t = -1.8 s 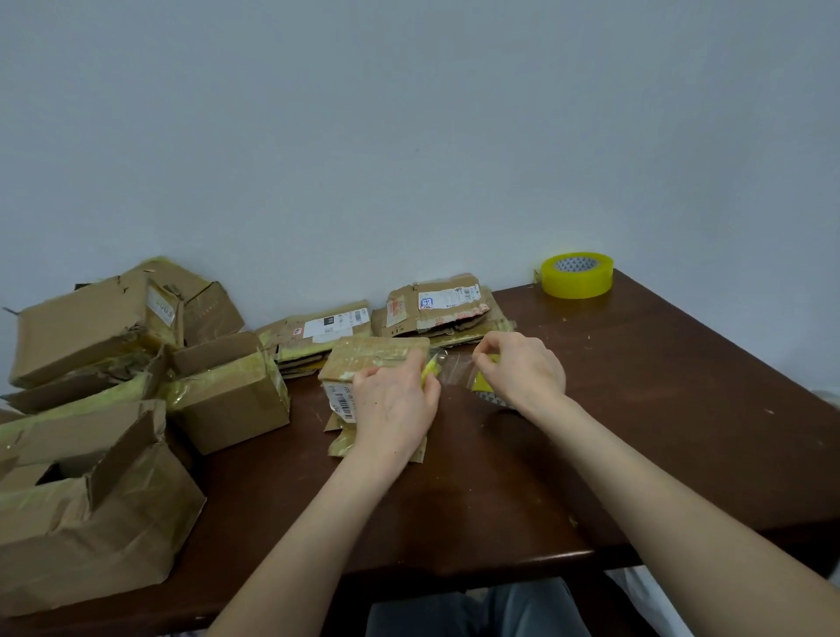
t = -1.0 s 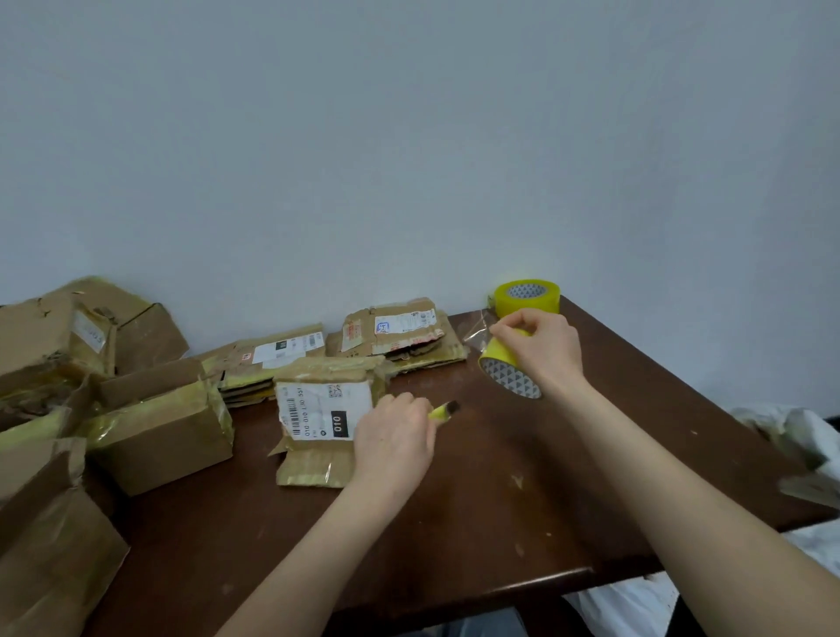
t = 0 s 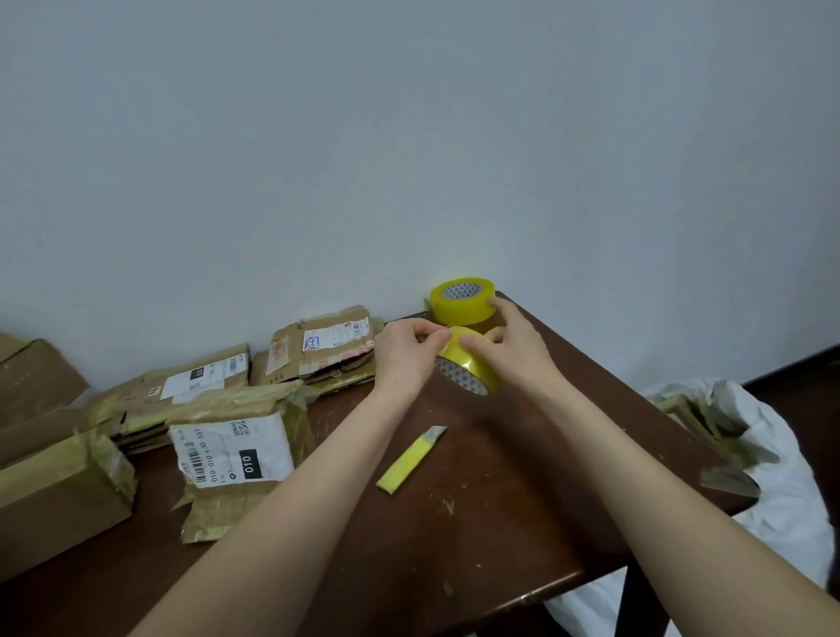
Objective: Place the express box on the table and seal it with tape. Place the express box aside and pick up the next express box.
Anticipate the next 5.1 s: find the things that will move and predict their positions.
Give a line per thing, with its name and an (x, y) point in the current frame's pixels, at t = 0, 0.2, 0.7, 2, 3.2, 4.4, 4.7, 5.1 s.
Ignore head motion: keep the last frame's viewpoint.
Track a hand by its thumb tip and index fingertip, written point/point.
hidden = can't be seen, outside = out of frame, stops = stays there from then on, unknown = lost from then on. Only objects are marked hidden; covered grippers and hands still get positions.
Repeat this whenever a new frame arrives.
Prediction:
thin roll of yellow tape: (467, 361) (466, 367) (504, 388) stops
small cardboard box with 010 label: (240, 453) (240, 453) (240, 453) (211, 479) (378, 273) (218, 339) stops
cardboard box with blue-marked label: (322, 343) (322, 343) (322, 343) (322, 343) (322, 343) (244, 334) (225, 447) (205, 460)
left hand: (447, 328)/(449, 334) (439, 335)/(432, 347) (187, 346)/(198, 351) (192, 426)/(197, 428) (374, 324)/(385, 310) (217, 335)/(170, 320) (186, 476)/(162, 417) (169, 430)/(159, 396)
right hand: (458, 335)/(477, 302) (451, 349)/(447, 330) (367, 356)/(371, 338) (251, 410)/(267, 436) (411, 299)/(422, 280) (267, 374)/(280, 325) (239, 475)/(292, 376) (230, 432)/(246, 372)

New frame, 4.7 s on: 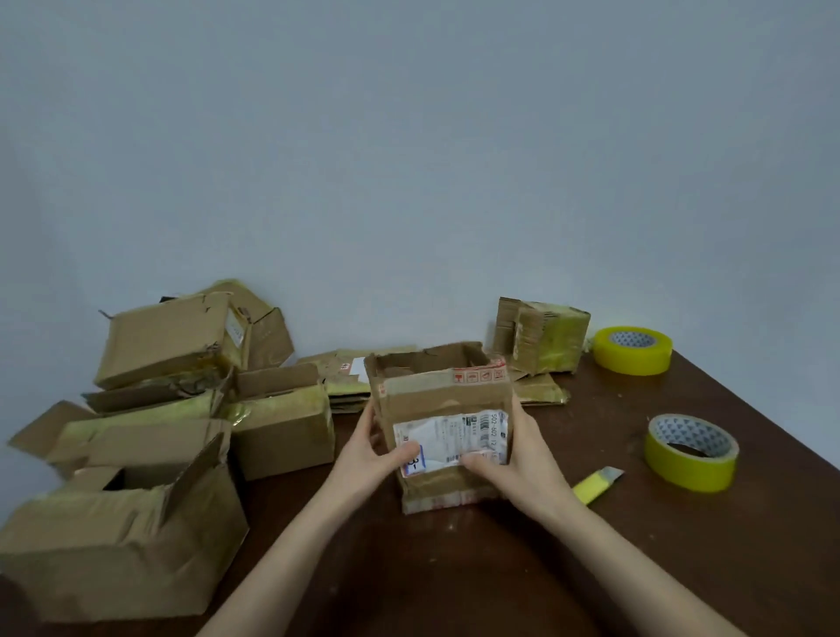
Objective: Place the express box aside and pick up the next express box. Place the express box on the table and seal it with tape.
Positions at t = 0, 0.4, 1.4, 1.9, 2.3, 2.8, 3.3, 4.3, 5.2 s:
thin roll of yellow tape: (690, 452) (690, 452) (690, 452) (690, 452) (690, 452) (690, 452) (690, 452) (516, 360) (481, 374)
cardboard box with blue-marked label: (442, 427) (433, 432) (474, 447) (474, 445) (453, 446) (427, 462) (485, 466) (495, 461) (483, 463)
left hand: (430, 440)/(396, 388) (428, 400)/(399, 371) (447, 394)/(448, 383) (448, 393)/(448, 376) (429, 405)/(424, 383) (452, 437)/(442, 380) (487, 439)/(487, 377) (481, 440)/(481, 380) (436, 361)/(437, 378)
right hand: (458, 453)/(494, 382) (470, 415)/(468, 369) (477, 409)/(470, 382) (471, 412)/(470, 363) (440, 414)/(440, 371) (431, 423)/(437, 398) (495, 436)/(503, 411) (527, 318)/(511, 320) (471, 366)/(477, 334)

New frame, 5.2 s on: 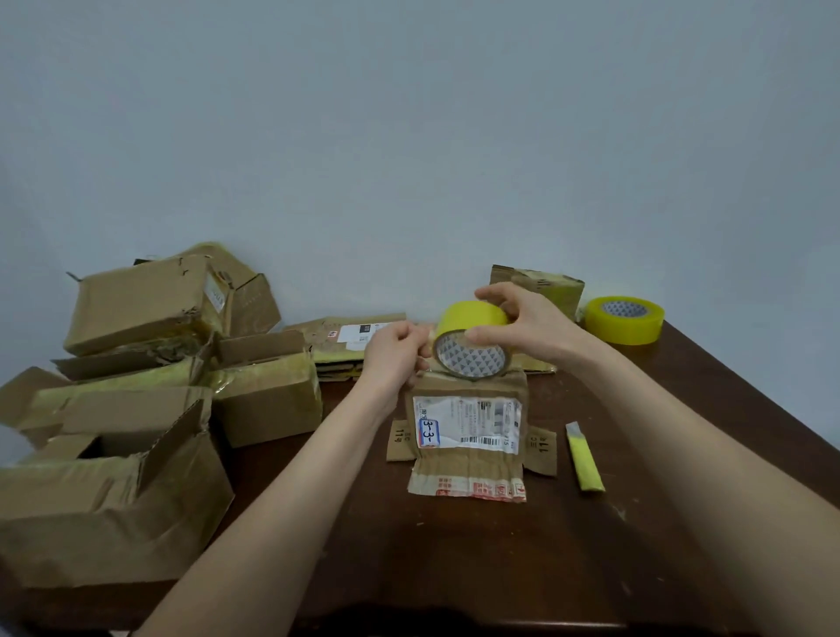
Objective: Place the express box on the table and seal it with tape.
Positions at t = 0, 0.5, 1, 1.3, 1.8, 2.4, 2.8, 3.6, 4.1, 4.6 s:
thin roll of yellow tape: (472, 341) (489, 348) (489, 359) (495, 363) (442, 349) (495, 355) (517, 357) (566, 384) (528, 387) (515, 382)
cardboard box with blue-marked label: (469, 426) (469, 426) (492, 445) (496, 446) (447, 430) (455, 434) (455, 430) (457, 427) (437, 414) (426, 413)
left hand: (427, 328)/(428, 345) (397, 348)/(402, 357) (425, 388)/(429, 408) (433, 376)/(420, 355) (430, 406)/(422, 335) (426, 401)/(422, 348) (468, 399)/(463, 339) (470, 399)/(466, 351) (435, 395)/(400, 340) (455, 393)/(442, 347)
right hand: (463, 332)/(470, 300) (441, 323)/(452, 309) (449, 335)/(459, 322) (455, 335)/(466, 324) (435, 342)/(445, 308) (453, 334)/(460, 325) (464, 335)/(476, 319) (544, 355)/(542, 340) (522, 371)/(527, 341) (503, 366)/(504, 343)

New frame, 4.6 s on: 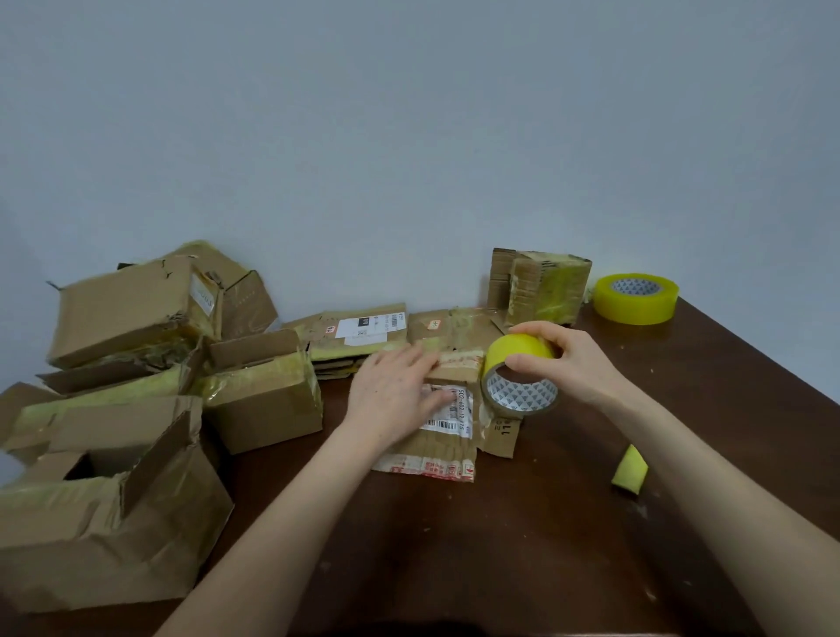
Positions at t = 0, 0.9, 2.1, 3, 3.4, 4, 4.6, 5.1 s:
thin roll of yellow tape: (520, 376) (539, 384) (556, 357) (564, 396) (599, 417) (574, 414) (574, 414) (582, 417)
yellow utility knife: (631, 466) (631, 466) (647, 468) (513, 336) (507, 371) (530, 386) (525, 408) (540, 407)
cardboard box with blue-marked label: (428, 411) (426, 410) (459, 392) (453, 408) (447, 411) (448, 418) (452, 418) (456, 417)
left hand: (457, 389)/(441, 340) (481, 393)/(479, 339) (622, 480)/(614, 467) (501, 344)/(486, 347) (498, 376)/(481, 370) (518, 390)/(510, 385) (519, 398)/(515, 388) (528, 394)/(527, 388)
right hand: (507, 357)/(507, 333) (526, 365)/(522, 346) (549, 332)/(557, 307) (549, 353)/(552, 355) (558, 394)/(559, 382) (542, 389)/(543, 374) (552, 376)/(549, 379) (564, 378)/(559, 385)

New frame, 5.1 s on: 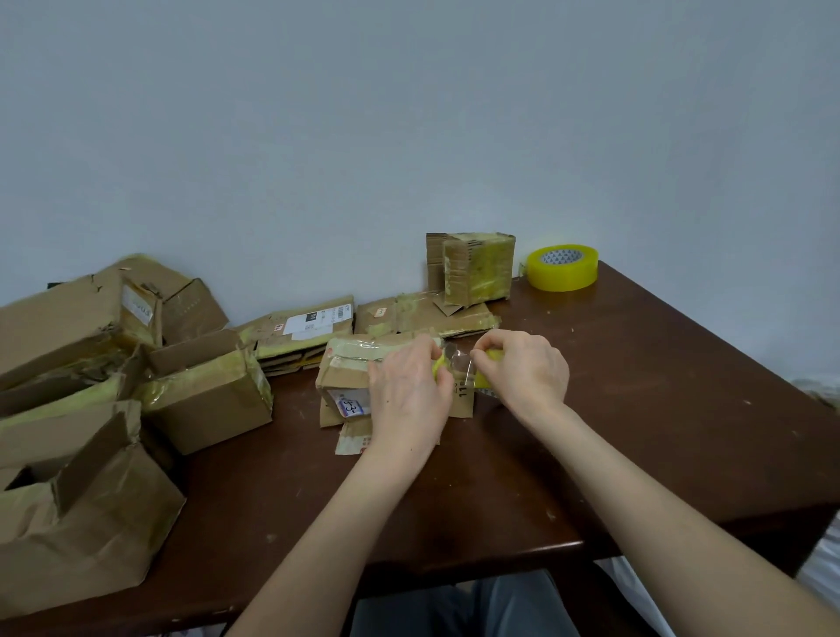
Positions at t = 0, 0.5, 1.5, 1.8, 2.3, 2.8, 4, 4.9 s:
thin roll of yellow tape: (497, 374) (498, 381) (527, 367) (547, 346) (561, 335) (563, 336) (582, 366) (612, 368)
yellow utility knife: (438, 365) (449, 369) (446, 356) (456, 381) (471, 421) stops
cardboard box with blue-marked label: (381, 387) (385, 385) (380, 379) (390, 365) (390, 365) (390, 365) (390, 365) (380, 376)
left hand: (441, 359)/(440, 353) (443, 366)/(445, 359) (443, 353)/(443, 345) (484, 374)/(471, 360) (535, 294)/(536, 303) (532, 292)/(536, 294) (396, 269)/(402, 282) (350, 336)/(352, 347)
right hand: (478, 342)/(477, 349) (482, 346)/(475, 354) (516, 322)/(511, 328) (538, 302)/(536, 311) (543, 316)/(558, 288) (552, 313)/(554, 293) (561, 352)/(554, 339) (407, 326)/(421, 337)

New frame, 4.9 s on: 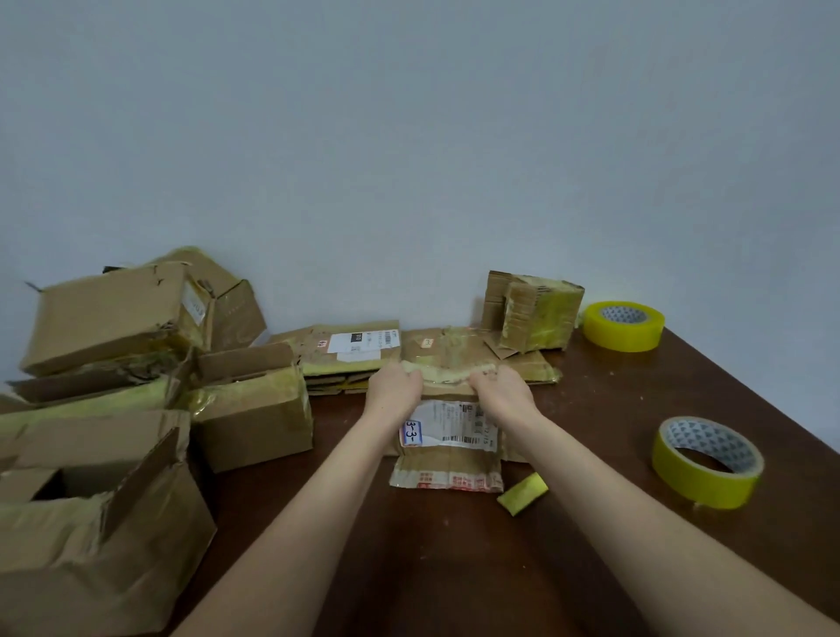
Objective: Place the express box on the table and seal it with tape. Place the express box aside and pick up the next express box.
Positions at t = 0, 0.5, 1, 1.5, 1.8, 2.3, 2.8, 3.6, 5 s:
small cardboard box with 010 label: (533, 313) (533, 313) (533, 313) (548, 304) (565, 298) (581, 311) stops
cardboard box with blue-marked label: (449, 423) (493, 298) (669, 320) (678, 327) stops
cardboard box with red stickers: (472, 355) (472, 355) (472, 355) (472, 355) (472, 355) (480, 340) (452, 285) (438, 383) (448, 384)
left hand: (412, 370)/(410, 381) (461, 291)/(427, 283) (609, 362)/(613, 346) (528, 311)/(488, 291) (547, 318)/(552, 302) (433, 334)/(437, 334) (331, 236)/(355, 270) (366, 351)/(352, 313) (361, 337)/(361, 327)
right hand: (476, 370)/(485, 382) (506, 294)/(542, 282) (624, 363)/(632, 347) (600, 335)/(600, 333) (562, 353)/(568, 347) (527, 359)/(526, 355) (530, 356)/(523, 351) (464, 379)/(513, 302) (514, 274)/(504, 330)

